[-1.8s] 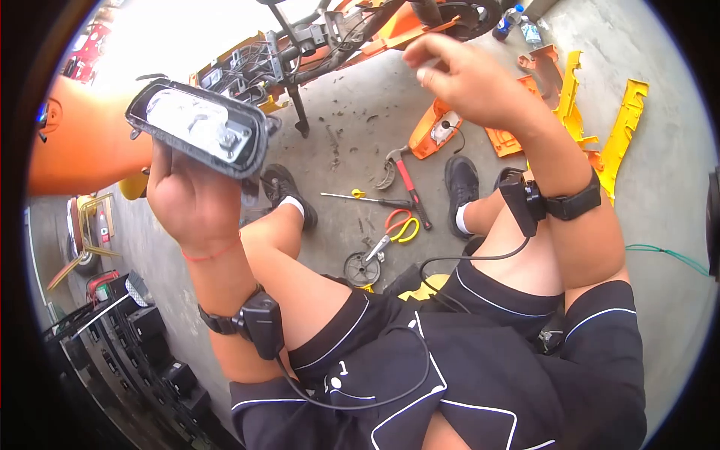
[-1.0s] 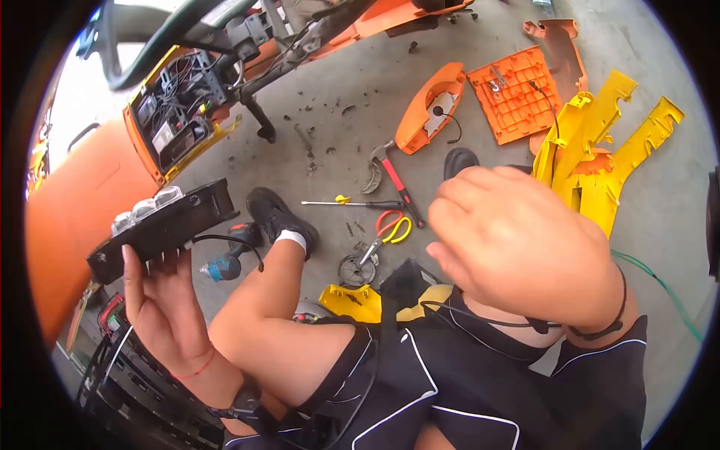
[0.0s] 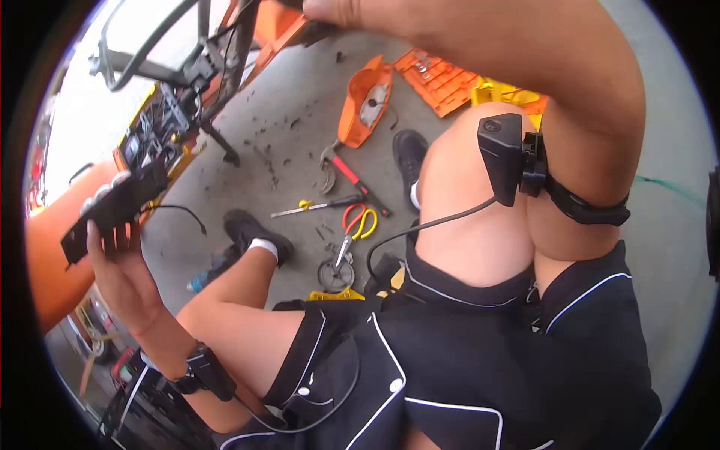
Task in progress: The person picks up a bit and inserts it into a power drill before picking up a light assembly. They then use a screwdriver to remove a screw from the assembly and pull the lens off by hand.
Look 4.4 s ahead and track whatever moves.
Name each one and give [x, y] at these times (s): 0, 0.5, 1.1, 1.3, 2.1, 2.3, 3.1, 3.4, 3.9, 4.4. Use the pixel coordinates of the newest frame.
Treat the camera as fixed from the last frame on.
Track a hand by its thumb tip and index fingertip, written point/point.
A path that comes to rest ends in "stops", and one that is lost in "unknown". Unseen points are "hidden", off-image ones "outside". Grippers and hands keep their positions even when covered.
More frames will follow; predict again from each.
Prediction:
black LED light assembly: [115, 209] [91, 289] [145, 298] [152, 300] [193, 283] [199, 280] [213, 280] [212, 280] [204, 286] [188, 367]
large yellow scooter body panel: [509, 99] [509, 99] [509, 99] [509, 99] [529, 139] [532, 138] [536, 145] [538, 147] [538, 150] [582, 175]
small orange plastic cover panel: hidden [498, 198] [498, 198] [497, 199] [504, 197] [511, 193] [514, 193] [519, 190] [510, 188] hidden
left hand: [90, 227]/[99, 204] [78, 323]/[86, 311] [131, 337]/[126, 305] [138, 335]/[135, 305] [168, 310]/[168, 281] [181, 318]/[179, 282] [188, 308]/[187, 274] [183, 310]/[188, 277] [176, 318]/[178, 288] [179, 383]/[169, 342]
right hand: [377, 18]/outside [598, 230]/[592, 227] [483, 225]/[480, 224] [487, 213]/[486, 209] [519, 210]/[516, 208] [524, 208]/[524, 199] [530, 212]/[525, 205] [535, 210]/[527, 201] [529, 209]/[525, 198] [529, 208]/[520, 207]

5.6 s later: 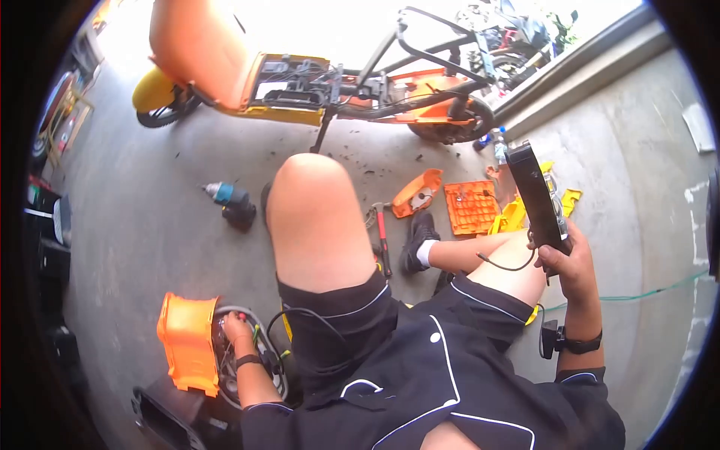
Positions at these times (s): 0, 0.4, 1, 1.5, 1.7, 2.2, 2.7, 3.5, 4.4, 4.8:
black LED light assembly: [539, 202] [575, 227] [562, 111] [467, 109] [488, 114] [450, 110] [456, 123] [437, 128] [401, 121] [412, 114]
red and black screwdriver: hidden hidden [121, 203] [464, 117] [457, 92] [422, 82] [452, 75] [481, 96] [475, 121] [476, 106]
left hand: [242, 318]/[237, 314] [233, 325]/[226, 320] [105, 208]/[109, 199] [467, 124]/[466, 114] [461, 87]/[466, 90] [433, 89]/[443, 97] [450, 93]/[463, 119] [427, 92]/[443, 115] [369, 76]/[399, 100] [384, 73]/[408, 94]
right hand: [544, 249]/[543, 224] [573, 260]/[569, 245] [570, 158]/[553, 131] [476, 143]/[476, 114] [493, 144]/[497, 118] [475, 123]/[463, 131] [469, 97]/[442, 91] [486, 107]/[475, 97] [495, 140]/[486, 115] [492, 125]/[494, 104]

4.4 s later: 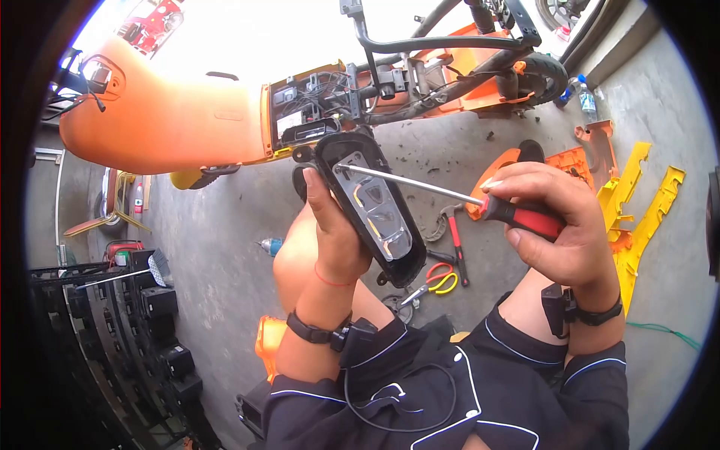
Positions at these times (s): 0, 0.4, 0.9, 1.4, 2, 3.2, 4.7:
black LED light assembly: [372, 209] [379, 201] [375, 203] [369, 214] [380, 218] [378, 238] [380, 227]
red and black screwdriver: [478, 204] [482, 163] [492, 145] [519, 181] [511, 200] [486, 266] [464, 259]
left hand: [299, 172]/[369, 165] [307, 168]/[376, 154] [315, 171]/[370, 154] [309, 175]/[374, 168] [311, 177]/[380, 170] [327, 207]/[378, 187] [331, 181]/[373, 187]
right hand: [523, 228]/[499, 189] [518, 197]/[519, 149] [545, 202]/[542, 169] [594, 206]/[582, 184] [580, 225]/[569, 206] [509, 338]/[561, 299] [484, 274]/[477, 273]

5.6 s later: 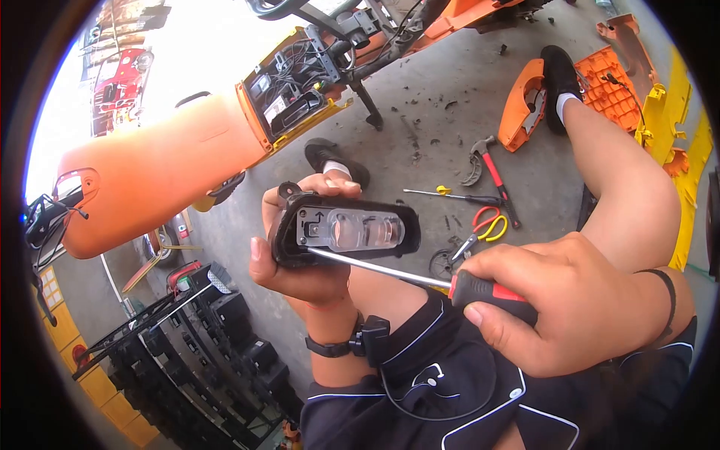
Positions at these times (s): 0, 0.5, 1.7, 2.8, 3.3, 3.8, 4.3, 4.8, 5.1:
black LED light assembly: [347, 231] [343, 235] [319, 236] [328, 244] [345, 236] [368, 243] [374, 239] [378, 210] [413, 236]
red and black screwdriver: [450, 287] [447, 295] [437, 325] [439, 284] [451, 273] [450, 263] [433, 249] [437, 224] [349, 379]
left hand: [246, 241]/[300, 182] [240, 253]/[287, 185] [222, 243]/[238, 185] [247, 266]/[281, 181] [292, 235]/[333, 177] [312, 225]/[352, 192] [318, 207]/[355, 183] [293, 177]/[338, 140] [326, 179]/[384, 146]
right hand: [486, 317]/[481, 276] [485, 320]/[481, 277] [479, 349]/[457, 317] [477, 314]/[468, 276] [483, 299]/[475, 260] [480, 282]/[496, 273] [484, 264]/[477, 236] [500, 220]/[530, 130] [377, 359]/[333, 281]

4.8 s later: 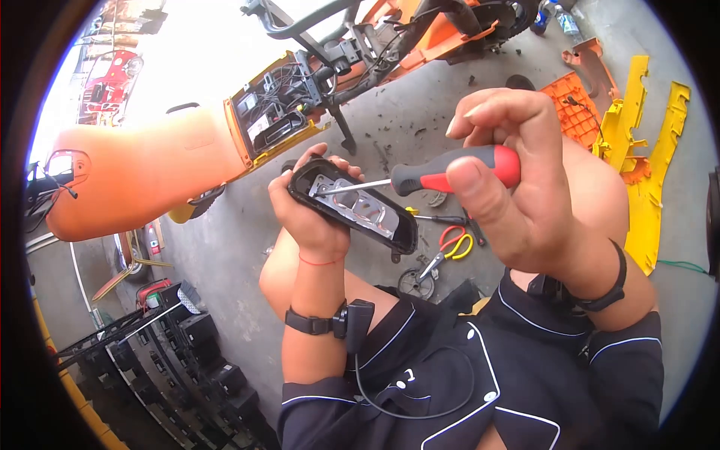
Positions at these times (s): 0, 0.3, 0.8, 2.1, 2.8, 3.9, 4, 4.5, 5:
black LED light assembly: [354, 206] [385, 225] [404, 272] [439, 281] [442, 268] [446, 287] [447, 284] [420, 260] [427, 259]
red and black screwdriver: [405, 180] [350, 236] [236, 386] [303, 347] [359, 301] [359, 347] [379, 318] [339, 304] [352, 261]
left hand: [284, 171]/[324, 145] [312, 173]/[362, 148] [344, 185]/[402, 178] [405, 189]/[459, 200] [398, 187]/[450, 190] [428, 200]/[474, 218] [422, 196]/[473, 212] [367, 182]/[416, 177] [373, 179]/[426, 173]
right hand: [450, 173]/[467, 114] [374, 188]/[372, 93] [241, 355]/[151, 394] outside/[353, 288] [502, 304]/[396, 154] outside/[512, 375] [568, 240]/[504, 275] [374, 330]/[376, 186] [376, 264]/[388, 58]

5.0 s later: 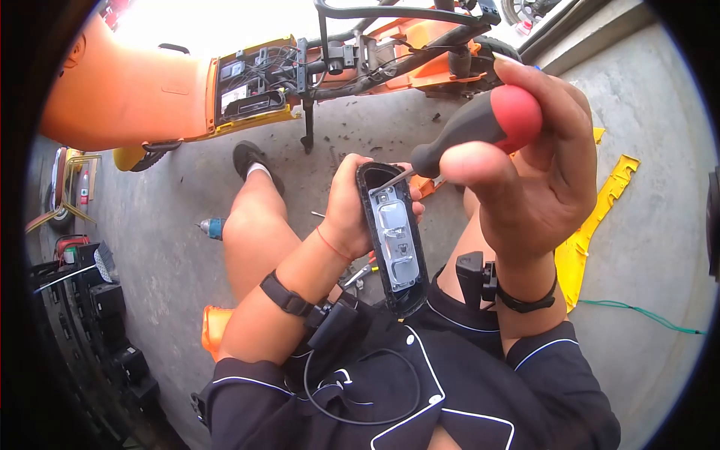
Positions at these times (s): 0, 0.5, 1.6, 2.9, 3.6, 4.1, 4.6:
red and black screwdriver: [428, 161] [425, 171] [430, 174] [415, 121] [422, 145] [460, 164] [455, 159]
left hand: [365, 156]/[409, 165] [367, 160]/[411, 181] [370, 165]/[413, 181] [339, 165]/[382, 175] [356, 161]/[399, 173] [356, 158]/[401, 169] [350, 152]/[393, 167]
right hand: [455, 160]/[505, 61] [439, 201]/[480, 81] [539, 198]/[527, 60] [485, 61]/[475, 27] [474, 98]/[474, 43] [475, 177]/[495, 106] [464, 184]/[491, 120]

